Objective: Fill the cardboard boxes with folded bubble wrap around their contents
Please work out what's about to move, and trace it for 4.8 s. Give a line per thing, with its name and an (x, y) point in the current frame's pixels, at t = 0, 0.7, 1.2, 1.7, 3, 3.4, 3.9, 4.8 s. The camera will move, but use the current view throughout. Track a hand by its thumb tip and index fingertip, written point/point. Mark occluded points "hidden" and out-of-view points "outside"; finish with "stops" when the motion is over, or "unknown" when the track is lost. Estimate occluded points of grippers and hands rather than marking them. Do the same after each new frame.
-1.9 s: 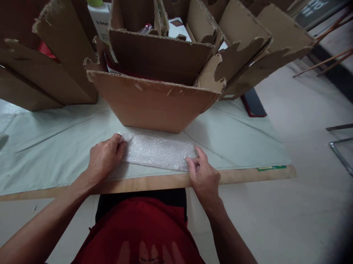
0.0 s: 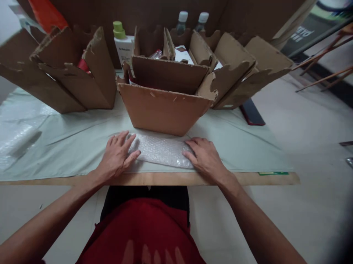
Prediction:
bubble wrap strip: (161, 150) (150, 157) (129, 156) (126, 148) (134, 151) (136, 149) (136, 150) (143, 166)
left hand: (138, 151)/(135, 137) (117, 137)/(119, 124) (120, 189)/(127, 175) (118, 171)/(122, 161) (122, 162)/(124, 161) (125, 157)/(126, 152) (124, 155)/(126, 154) (141, 168)/(144, 168)
right hand: (186, 149)/(186, 143) (167, 169)/(169, 145) (138, 170)/(136, 169) (137, 168)/(136, 143) (139, 158)/(134, 160) (138, 162)/(136, 156) (140, 154)/(137, 153) (137, 173)/(138, 153)

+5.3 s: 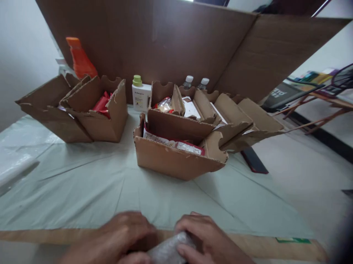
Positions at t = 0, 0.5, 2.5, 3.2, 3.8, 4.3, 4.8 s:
bubble wrap strip: (170, 250) (186, 121) (142, 147) (142, 147) (142, 147) (142, 147) hidden
cardboard box with white and maroon pouch: (178, 150) (182, 149) (150, 203) (117, 172) (138, 159) (137, 144) (130, 128)
left hand: (149, 253)/(158, 240) (145, 148)/(151, 145) (117, 222)/(113, 193) (84, 183)/(82, 164) (107, 153)/(108, 127) (111, 147)/(117, 133) (117, 154)/(117, 150)
right hand: (184, 241)/(181, 242) (196, 118)/(194, 117) (187, 232)/(194, 197) (148, 204)/(165, 173) (154, 183)/(157, 170) (150, 177)/(154, 172) (147, 155)/(145, 146)

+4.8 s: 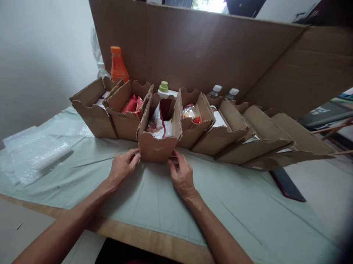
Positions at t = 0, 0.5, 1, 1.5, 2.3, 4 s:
cardboard box with white and maroon pouch: (160, 132) (161, 115) stops
cardboard box with red snack bags: (130, 112) (130, 112) (130, 112) (127, 111) (160, 192) (195, 151)
bubble wrap strip: (44, 153) (44, 153) (44, 153) (44, 153) (44, 153) (110, 167)
left hand: (142, 155)/(141, 151) (155, 154)/(152, 148) (155, 156)/(156, 144) (150, 171)/(155, 164) (128, 203)/(124, 179) (119, 196)/(119, 182)
right hand: (170, 160)/(169, 151) (168, 165)/(163, 156) (172, 159)/(167, 154) (129, 116)/(126, 116) (210, 249)/(211, 197) unknown

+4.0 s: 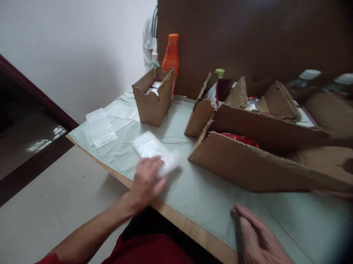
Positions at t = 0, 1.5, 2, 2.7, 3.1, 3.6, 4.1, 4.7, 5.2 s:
bubble wrap strip: (154, 152) (216, 214) (218, 205) (218, 212) (219, 210) (169, 183) (170, 160) (169, 159) (166, 167)
left hand: (162, 178)/(163, 166) (178, 171)/(171, 166) (190, 187)/(200, 174) (175, 175)/(178, 164) (169, 167)/(167, 166) (175, 139)/(181, 128) (156, 173)/(159, 159) (158, 174)/(161, 161) (155, 182)/(159, 174)

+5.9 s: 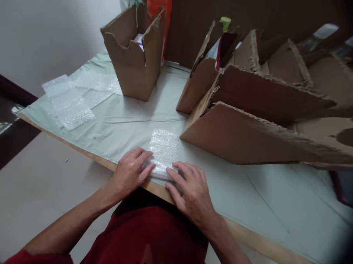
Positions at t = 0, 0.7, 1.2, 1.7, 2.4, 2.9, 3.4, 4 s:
cardboard box with red snack bags: (259, 125) (259, 125) (259, 125) (259, 125) (267, 126) (244, 128) (193, 163) (197, 160)
bubble wrap strip: (163, 155) (156, 152) (164, 174) (261, 185) (232, 163) (220, 155) stops
left hand: (151, 163)/(153, 156) (149, 152)/(148, 146) (166, 175)/(163, 167) (202, 177)/(212, 143) (226, 131)/(266, 121) (199, 131)/(194, 102) (163, 176)/(162, 177) (155, 169)/(148, 170)
right hand: (170, 177)/(166, 169) (168, 164)/(164, 156) (176, 184)/(173, 174) (308, 205)/(300, 187) (261, 130)/(266, 134) (304, 159)/(304, 148) unknown

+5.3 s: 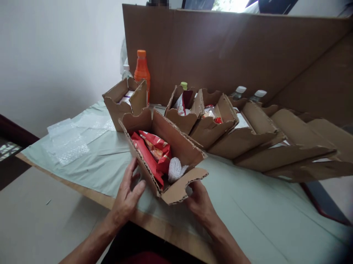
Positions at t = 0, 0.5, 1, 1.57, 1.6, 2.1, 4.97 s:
cardboard box with red snack bags: (160, 158) (150, 143) (147, 119) (152, 112) stops
bubble wrap sheet: (97, 122) (97, 122) (97, 122) (97, 122) (97, 122) (97, 122) (144, 165)
left hand: (143, 179)/(138, 158) (139, 176)/(134, 174) (139, 140)/(133, 131) (148, 136)/(137, 123) (148, 139)/(139, 125) (137, 195)/(148, 182) (158, 183)/(162, 185)
right hand: (178, 185)/(177, 177) (163, 189)/(166, 165) (161, 173)/(157, 162) (160, 174)/(156, 165) (160, 174)/(156, 165) (153, 155)/(148, 148) (226, 215)/(218, 197)

